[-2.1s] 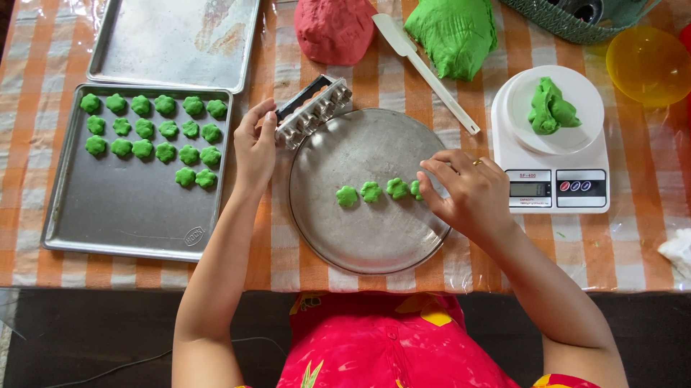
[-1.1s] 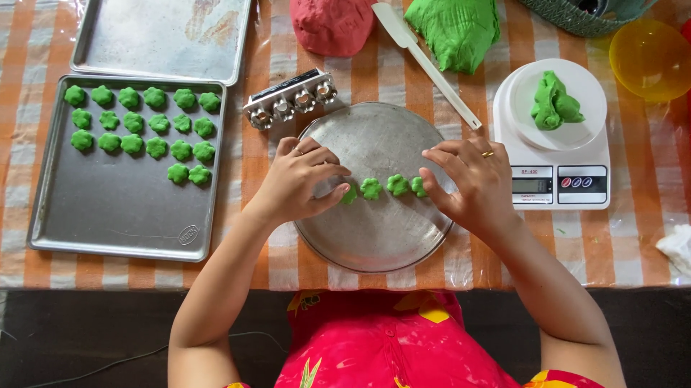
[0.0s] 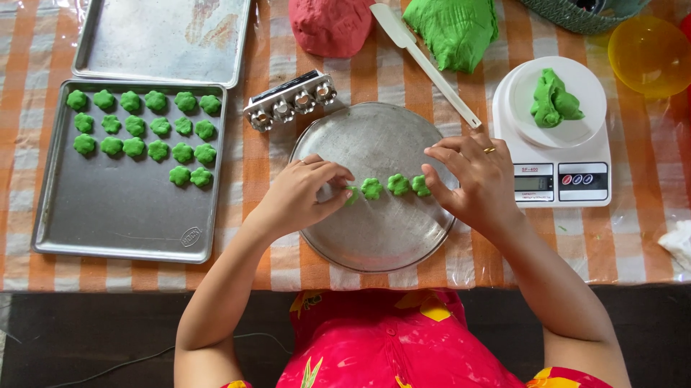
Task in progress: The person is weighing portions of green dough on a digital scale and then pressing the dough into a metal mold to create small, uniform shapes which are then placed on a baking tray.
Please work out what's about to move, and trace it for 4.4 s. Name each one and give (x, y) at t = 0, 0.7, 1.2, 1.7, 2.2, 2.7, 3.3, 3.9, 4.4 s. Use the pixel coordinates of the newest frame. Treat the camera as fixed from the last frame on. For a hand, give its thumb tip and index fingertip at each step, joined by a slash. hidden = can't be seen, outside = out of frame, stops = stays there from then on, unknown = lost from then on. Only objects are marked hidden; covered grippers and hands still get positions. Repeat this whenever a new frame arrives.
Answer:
green dough flower: (350, 195) (242, 183) (150, 181) (156, 175) stops
green dough flower: (371, 189) (371, 189) (371, 189) (371, 189) (371, 189) (374, 190) (378, 197) (363, 211) (232, 191)
left hand: (347, 195)/(349, 182) (244, 197)/(237, 167) (150, 175)/(140, 167) (153, 168)/(149, 166) (128, 157)/(127, 160) (322, 182)/(321, 169) (358, 200)/(353, 178) (356, 228)/(362, 209) (221, 190)/(221, 171)
right hand: (425, 166)/(427, 154) (431, 160)/(435, 153) (434, 160)/(436, 153) (407, 177)/(404, 168) (369, 166)/(365, 151) (383, 187)/(369, 176) (387, 205)/(378, 195) (364, 224)/(361, 196) (385, 213)/(386, 184)

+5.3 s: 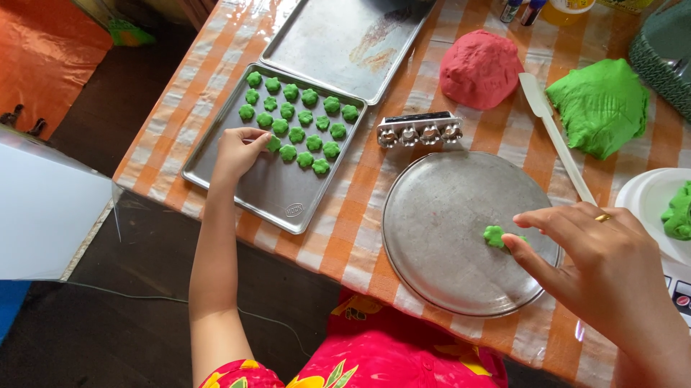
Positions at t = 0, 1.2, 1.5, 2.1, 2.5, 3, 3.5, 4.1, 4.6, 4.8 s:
green dough flower: (494, 236) (494, 236) (499, 238) (451, 236) (265, 122) (257, 137) stops
left hand: (272, 135)/(271, 137) (497, 230)/(497, 217) (496, 237)/(498, 228) (449, 244)/(467, 225) (259, 120)/(257, 113) (259, 137)/(255, 129) (262, 138)/(262, 129) (263, 143)/(259, 124) (307, 145)/(305, 133) (351, 166)/(351, 152)
right hand: (509, 242)/(526, 226) (533, 237)/(520, 222) (537, 228)/(525, 210) (526, 233)/(524, 204) (507, 251)/(508, 215) (508, 246)/(511, 213) (510, 246)/(511, 213) (512, 252)/(510, 234) (526, 254)/(516, 244) (531, 253)/(525, 253)

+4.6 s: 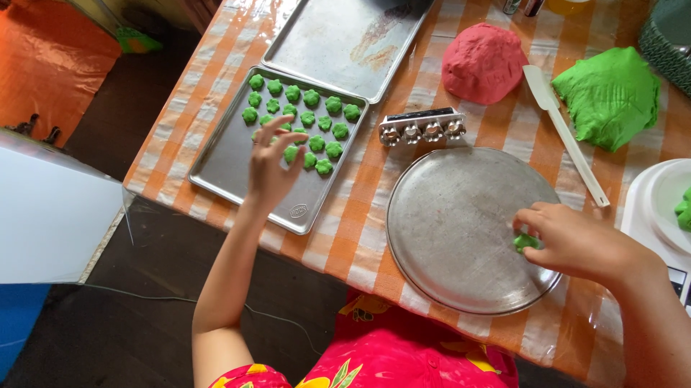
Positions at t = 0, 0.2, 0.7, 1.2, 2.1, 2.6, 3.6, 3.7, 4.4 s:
green dough flower: (525, 242) (527, 246) (508, 247) (456, 245) (244, 128) stops
left hand: (306, 147)/(304, 135) (350, 166)/(350, 153) (439, 254)/(450, 233) (448, 261)/(456, 237) (243, 127)/(245, 134) (244, 129)/(241, 133) (234, 121)/(228, 142) (234, 122)/(227, 142) (231, 109)/(229, 103)
right hand: (530, 251)/(520, 241) (535, 250)/(529, 249) (508, 261)/(508, 258) (464, 262)/(462, 241) (477, 238)/(486, 221) (480, 235)/(488, 211) (485, 233)/(498, 202) (485, 233)/(498, 202) (494, 231)/(509, 199)

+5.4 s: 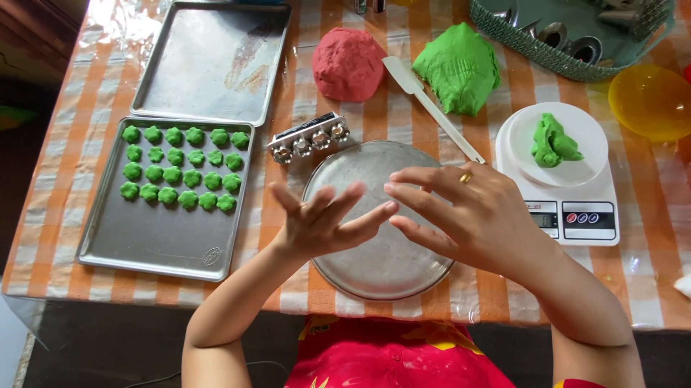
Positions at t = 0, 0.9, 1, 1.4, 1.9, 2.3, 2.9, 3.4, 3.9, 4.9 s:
small lump of green dough: (553, 142) (548, 139) (549, 136) (549, 135) (549, 139) (547, 138) (552, 140) (557, 136) (417, 185) (403, 229)
left hand: (385, 215)/(393, 207) (366, 187)/(379, 178) (367, 187)/(379, 179) (365, 184)/(376, 177) (366, 184)/(375, 177) (364, 182)/(375, 176) (365, 186)/(377, 179) (336, 156)/(339, 151) (335, 159)/(339, 151) (356, 182)/(374, 171)
right hand: (391, 221)/(393, 189) (533, 159)/(541, 106) (534, 160)/(540, 105) (536, 163)/(549, 103) (534, 163)/(548, 109) (533, 160)/(544, 114) (544, 151)/(550, 119) (551, 144)/(556, 117) (434, 206)/(404, 179) (403, 245)/(385, 217)

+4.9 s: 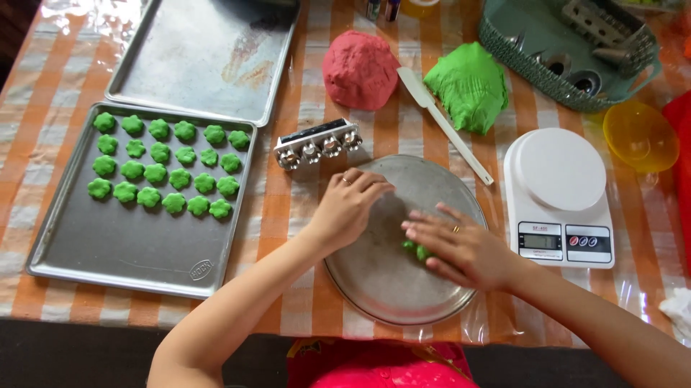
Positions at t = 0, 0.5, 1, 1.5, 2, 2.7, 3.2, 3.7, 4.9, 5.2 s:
small lump of green dough: (421, 248) (429, 239) (437, 232) (407, 244) (432, 237) (430, 258) (389, 228) (429, 256) (420, 212) (396, 247)
left hand: (369, 196)/(390, 185) (365, 196)/(381, 184) (359, 199)/(387, 188) (355, 199)/(383, 178) (358, 200)/(383, 182) (353, 198)/(380, 184) (357, 210)/(373, 167) (384, 221)/(390, 185) (353, 292)/(361, 182) (337, 249)/(360, 185)
right hand: (424, 266)/(405, 235) (361, 266)/(373, 222) (445, 234)/(427, 203) (366, 310)/(372, 249) (437, 240)/(416, 210) (433, 279)/(419, 246) (362, 232)/(371, 184) (426, 278)/(414, 252) (418, 193)/(401, 166) (363, 305)/(356, 249)

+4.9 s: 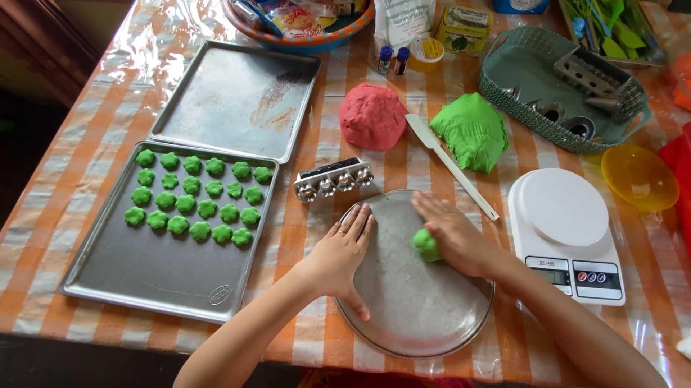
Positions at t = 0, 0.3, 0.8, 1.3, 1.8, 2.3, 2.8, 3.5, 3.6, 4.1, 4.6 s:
small lump of green dough: (429, 245) (406, 278) (441, 252) (423, 280) (422, 252) (426, 282) (410, 255) (446, 262) (438, 256) (431, 299) (431, 250)
left hand: (365, 324)/(372, 216) (349, 281)/(372, 219) (365, 324)/(373, 217) stops
right hand: (426, 226)/(410, 201) (374, 337)/(368, 279) (434, 252)/(423, 218) (418, 316)/(402, 297) (411, 242)/(396, 217) (435, 321)/(420, 290) (391, 258)/(387, 227) (445, 269)/(436, 232) (424, 255)/(414, 221) (419, 339)/(403, 317) (412, 249)/(400, 225)

